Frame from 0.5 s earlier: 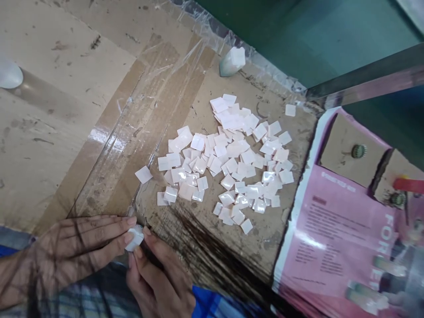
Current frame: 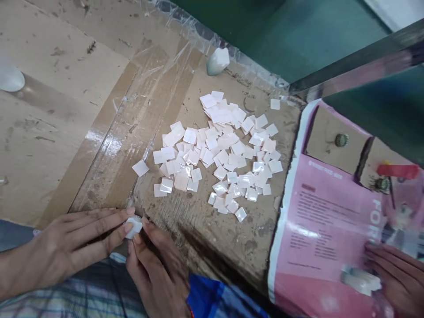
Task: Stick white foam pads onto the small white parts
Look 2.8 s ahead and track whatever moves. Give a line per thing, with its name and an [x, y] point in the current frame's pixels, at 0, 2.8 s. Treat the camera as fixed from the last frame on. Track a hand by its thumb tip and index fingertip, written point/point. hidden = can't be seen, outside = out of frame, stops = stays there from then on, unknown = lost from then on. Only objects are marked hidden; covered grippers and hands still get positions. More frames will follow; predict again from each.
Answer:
left hand: [93, 236]/[131, 230] [106, 244]/[129, 242]

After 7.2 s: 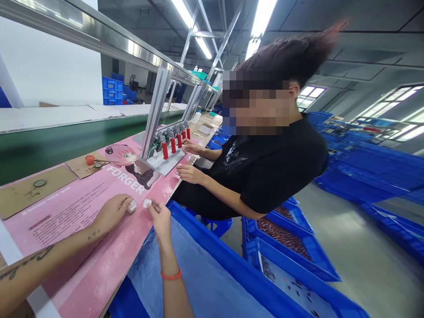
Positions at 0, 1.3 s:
small white part with foam pad: [147, 203] [153, 189]
right hand: [144, 200]/[145, 199] [154, 186]/[154, 190]

